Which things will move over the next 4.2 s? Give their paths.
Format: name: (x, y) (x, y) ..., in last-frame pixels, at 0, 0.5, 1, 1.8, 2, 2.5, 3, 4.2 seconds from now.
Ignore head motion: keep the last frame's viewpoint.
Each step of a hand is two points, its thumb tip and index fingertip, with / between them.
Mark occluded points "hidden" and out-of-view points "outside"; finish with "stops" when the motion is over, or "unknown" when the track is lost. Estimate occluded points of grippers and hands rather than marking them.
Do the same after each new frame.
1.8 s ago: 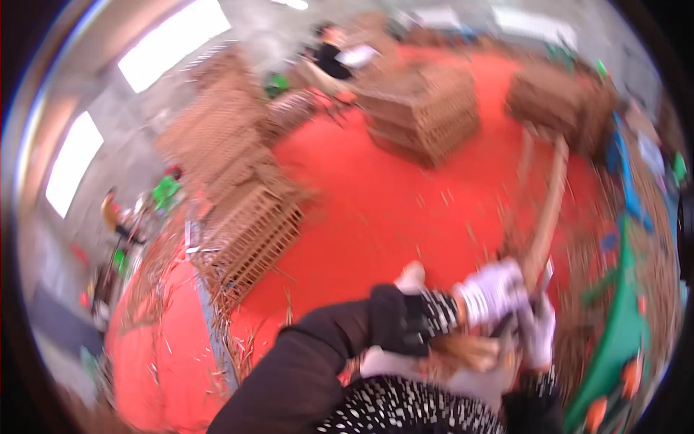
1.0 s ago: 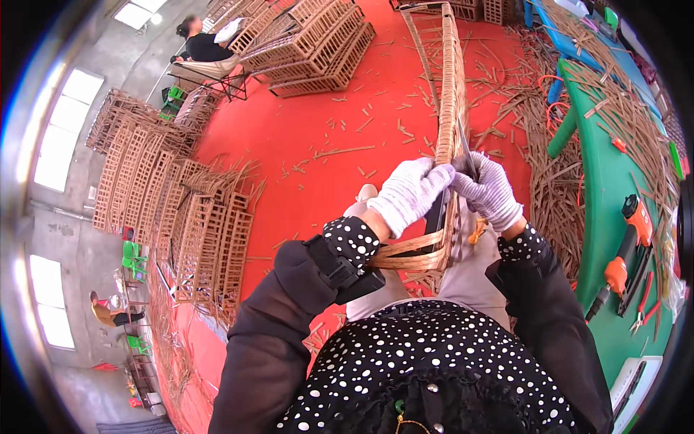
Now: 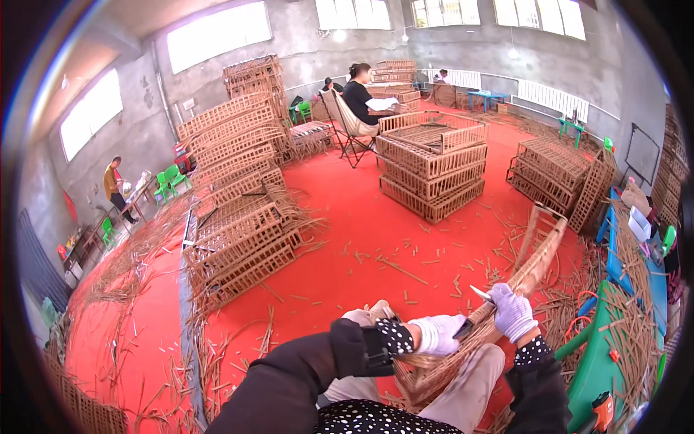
woven wicker basket frame: (488, 320) (456, 339) (453, 323) (448, 327) (474, 348) (419, 350) (429, 354) (450, 335)
metal weaving tool with orange loop: (485, 296) (459, 306) (477, 289) (481, 300) (484, 305) (491, 315) (486, 320) (468, 301)
left hand: (458, 341)/(458, 327) (378, 313)/(390, 302) (260, 290)/(198, 82) unknown
right hand: (497, 304)/(492, 297) (452, 325)/(449, 310) (476, 303)/(479, 294) (476, 314)/(478, 303) (477, 318)/(481, 307) (475, 321)/(482, 310) (474, 323)/(481, 311) (460, 309)/(467, 304)

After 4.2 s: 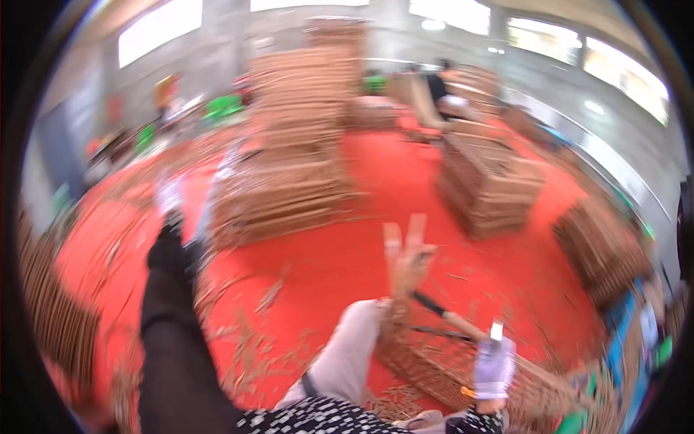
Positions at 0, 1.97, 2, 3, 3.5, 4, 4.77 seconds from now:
woven wicker basket frame: (466, 363) (461, 364) (461, 363) (481, 337) (439, 332) (441, 338) (490, 342)
metal weaving tool with orange loop: (496, 336) (541, 391) (542, 389) (515, 388) hidden hidden hidden
left hand: (222, 184)/(222, 186) (431, 334)/(437, 310) (431, 334)/(437, 311) (445, 302)/(450, 294) (439, 318)/(455, 285) (433, 314)/(451, 298) (419, 290)/(416, 252)
right hand: (486, 342)/(493, 339) (524, 381)/(523, 381) (526, 379)/(524, 381) (517, 400)/(511, 390) (539, 355)/(550, 347) (540, 363)/(548, 359) outside

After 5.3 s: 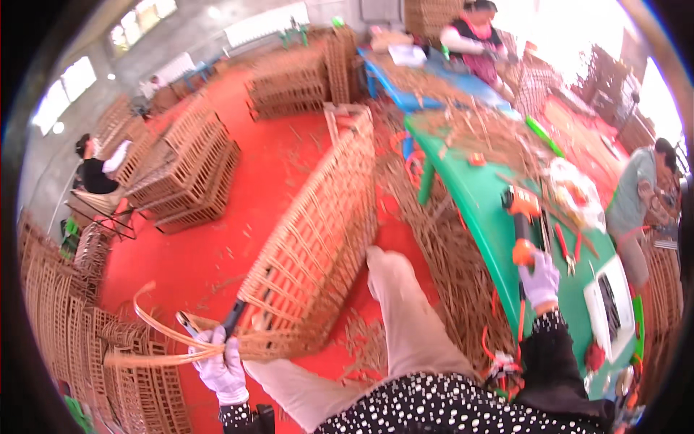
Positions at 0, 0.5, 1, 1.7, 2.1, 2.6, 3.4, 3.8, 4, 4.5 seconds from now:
woven wicker basket frame: (309, 244) (279, 274) (271, 355) (262, 353) (275, 355) (275, 316) (306, 248) (302, 259) (276, 292) (287, 301)
left hand: (233, 341)/(219, 331) (238, 323)/(228, 313) (257, 330)/(244, 330) (258, 336)/(243, 338) (247, 339)/(246, 347) (196, 347)/(189, 337) (236, 336)/(207, 328) (235, 324)/(224, 321) (240, 335)/(223, 331) (274, 308)/(242, 301)
right hand: (523, 267)/(533, 256) (387, 227)/(383, 207) (243, 331)/(233, 312) (240, 329)/(238, 322) (242, 329)/(245, 318) (254, 307)/(238, 295) (252, 319)/(244, 308) (242, 295)/(240, 290) (250, 254)/(248, 256) (249, 261)/(248, 278)

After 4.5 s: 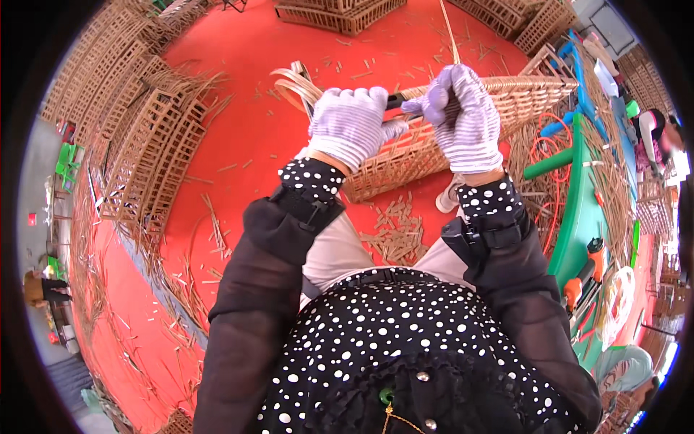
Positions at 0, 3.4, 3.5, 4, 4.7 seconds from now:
woven wicker basket frame: (439, 136) (398, 62) (409, 78) (399, 139) (418, 145)
left hand: (404, 131)/(377, 99) (362, 59)/(343, 33) (366, 81)/(347, 48) (300, 136)/(278, 125) (295, 126)/(286, 124)
right hand: (459, 72)/(442, 83) (361, 148)/(360, 151) (397, 79)/(400, 68) (391, 49)/(382, 66) (407, 46)/(393, 65)

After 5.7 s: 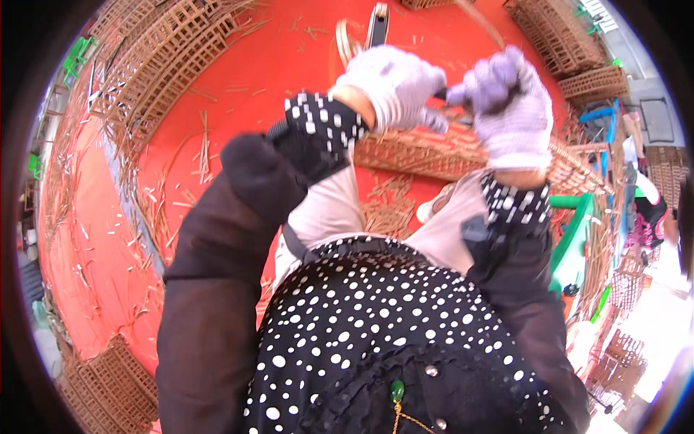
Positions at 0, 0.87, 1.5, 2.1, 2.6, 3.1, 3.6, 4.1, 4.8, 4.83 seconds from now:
woven wicker basket frame: (461, 152) (487, 163) (479, 149) (447, 145) (457, 143) (495, 163) (472, 156) (462, 152) (466, 169) (469, 170)
left hand: (441, 125)/(429, 93) (441, 171)/(420, 150) (424, 157)/(436, 132) (414, 53)/(414, 44) (438, 144)/(430, 134) (479, 147)/(463, 128) (449, 39)/(447, 28) (429, 139)/(417, 109) (466, 102)/(429, 90) (468, 84)/(432, 72)
right hand: (522, 52)/(517, 89) (459, 29)/(494, 82) (408, 77)/(418, 88) (445, 101)/(446, 86) (446, 99)/(444, 83) (438, 106)/(434, 84) (432, 121)/(447, 94) (435, 112)/(441, 93) (433, 129)/(443, 97) (432, 132)/(444, 98)

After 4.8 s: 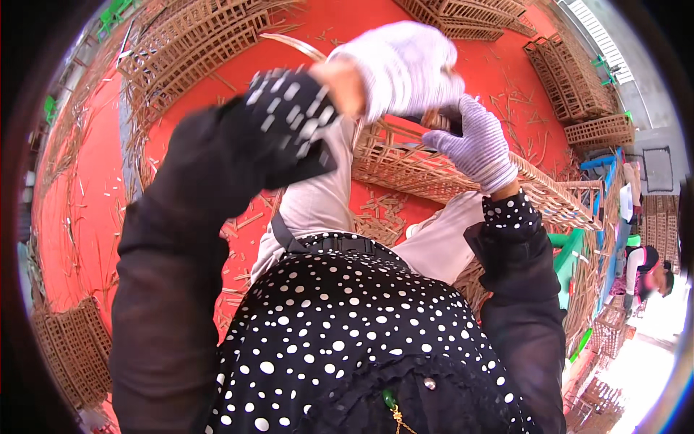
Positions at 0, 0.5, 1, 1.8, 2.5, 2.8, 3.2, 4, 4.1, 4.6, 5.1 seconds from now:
woven wicker basket frame: (455, 174) (449, 166) (450, 161) (459, 170) (505, 167) (527, 192) (517, 194) (520, 191) (531, 194) (562, 203) (556, 211)
orange and black pneumatic nail gun: hidden hidden hidden hidden hidden (575, 332) (537, 337) (587, 347) (588, 331) (548, 267) (518, 293)
left hand: (460, 90)/(428, 77) (434, 71)/(414, 57) (429, 155)/(418, 123) (422, 51)/(419, 45) (415, 132)/(420, 128) (434, 129)/(432, 122) (426, 141)/(421, 135) (458, 175)/(450, 171) (463, 178)/(456, 176) (448, 191)/(442, 194) (447, 203)/(439, 204)
right hand: (424, 137)/(439, 107) (412, 120)/(422, 104) (420, 124)/(425, 109) (399, 130)/(424, 126) (410, 156)/(439, 148) (484, 170)/(504, 156) (536, 328)/(545, 343) (584, 355)/(586, 346) (574, 344)/(577, 335) (491, 302)/(496, 285) (462, 323)/(475, 288)

